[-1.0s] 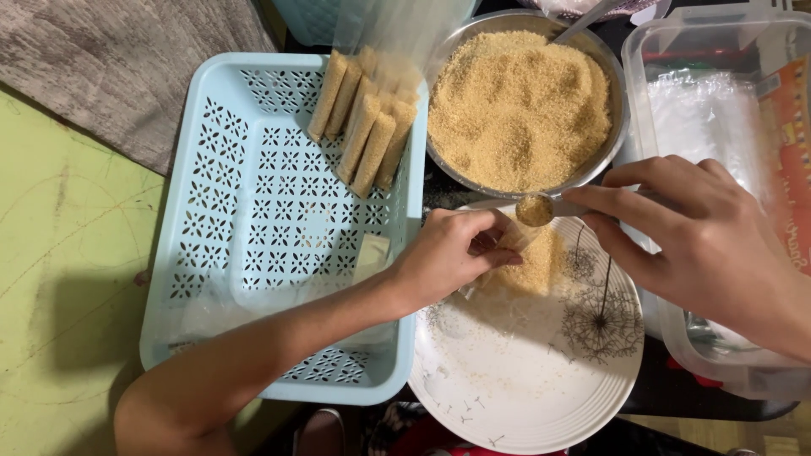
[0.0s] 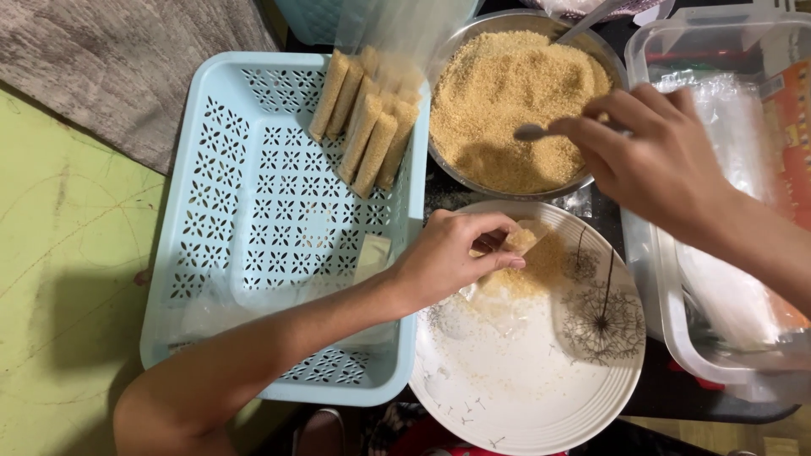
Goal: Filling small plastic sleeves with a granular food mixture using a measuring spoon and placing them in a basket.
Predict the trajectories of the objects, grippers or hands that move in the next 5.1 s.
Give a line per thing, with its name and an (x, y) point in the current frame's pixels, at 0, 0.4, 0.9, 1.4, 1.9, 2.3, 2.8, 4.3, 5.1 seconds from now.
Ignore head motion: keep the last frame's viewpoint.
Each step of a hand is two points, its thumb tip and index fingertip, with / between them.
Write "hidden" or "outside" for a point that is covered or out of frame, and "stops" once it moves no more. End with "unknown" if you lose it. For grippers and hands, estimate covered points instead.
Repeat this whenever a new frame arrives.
small grey measuring spoon: (573, 129) (540, 150) (594, 175) (594, 206) (592, 214) (579, 138) (543, 159) (582, 215) (558, 135)
left hand: (521, 266)/(523, 231) (520, 267)/(522, 238) (522, 263)/(526, 235) (524, 264)/(528, 241) (524, 265)/(528, 238) (519, 265)/(525, 236) (522, 269)/(520, 239) (521, 264)/(524, 234) (517, 278)/(516, 255)
right hand: (580, 133)/(553, 124) (540, 149)/(517, 140) (592, 185)/(571, 161) (591, 213)/(580, 198) (602, 215)/(579, 212) (587, 141)/(563, 130) (543, 165)/(534, 157) (597, 218)/(582, 203) (563, 156)/(546, 120)

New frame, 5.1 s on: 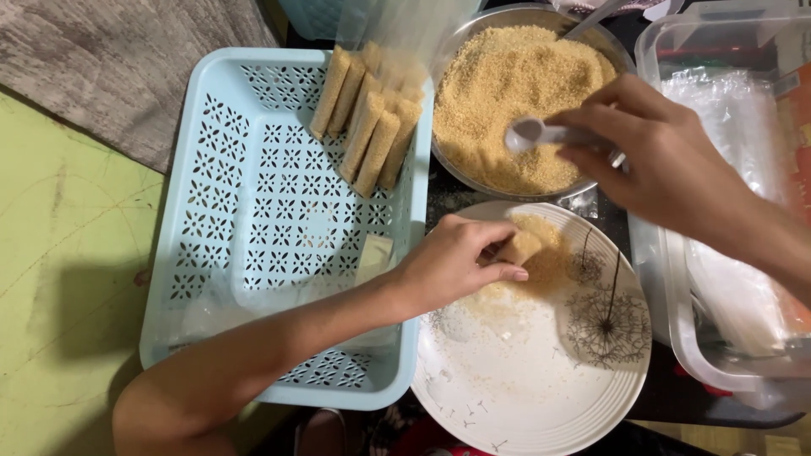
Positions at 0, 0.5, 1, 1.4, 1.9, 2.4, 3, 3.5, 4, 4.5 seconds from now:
small grey measuring spoon: (565, 134) (537, 157) (602, 182) (596, 215) (588, 226) (560, 136) (598, 195) (592, 217) (551, 138) (556, 139)
clear plastic sleeve with granular mixture: (511, 252) (509, 249) (512, 245) (512, 242) (507, 245) (514, 246) (514, 243) (514, 243) (515, 241) (527, 250)
left hand: (521, 281)/(520, 257) (524, 274)/(518, 254) (528, 267)/(532, 232) (530, 269)/(523, 249) (527, 262)/(518, 255) (531, 269)/(523, 256) (528, 265)/(520, 256) (531, 266)/(521, 260) (531, 261)/(522, 261) (534, 284)/(547, 248)
right hand: (570, 156)/(553, 119) (537, 168)/(521, 152) (598, 195)/(581, 171) (597, 223)/(589, 203) (615, 225)/(572, 217) (549, 141)/(546, 127) (608, 202)/(589, 179) (596, 219)/(585, 209) (580, 167)/(567, 156) (561, 250)/(565, 225)

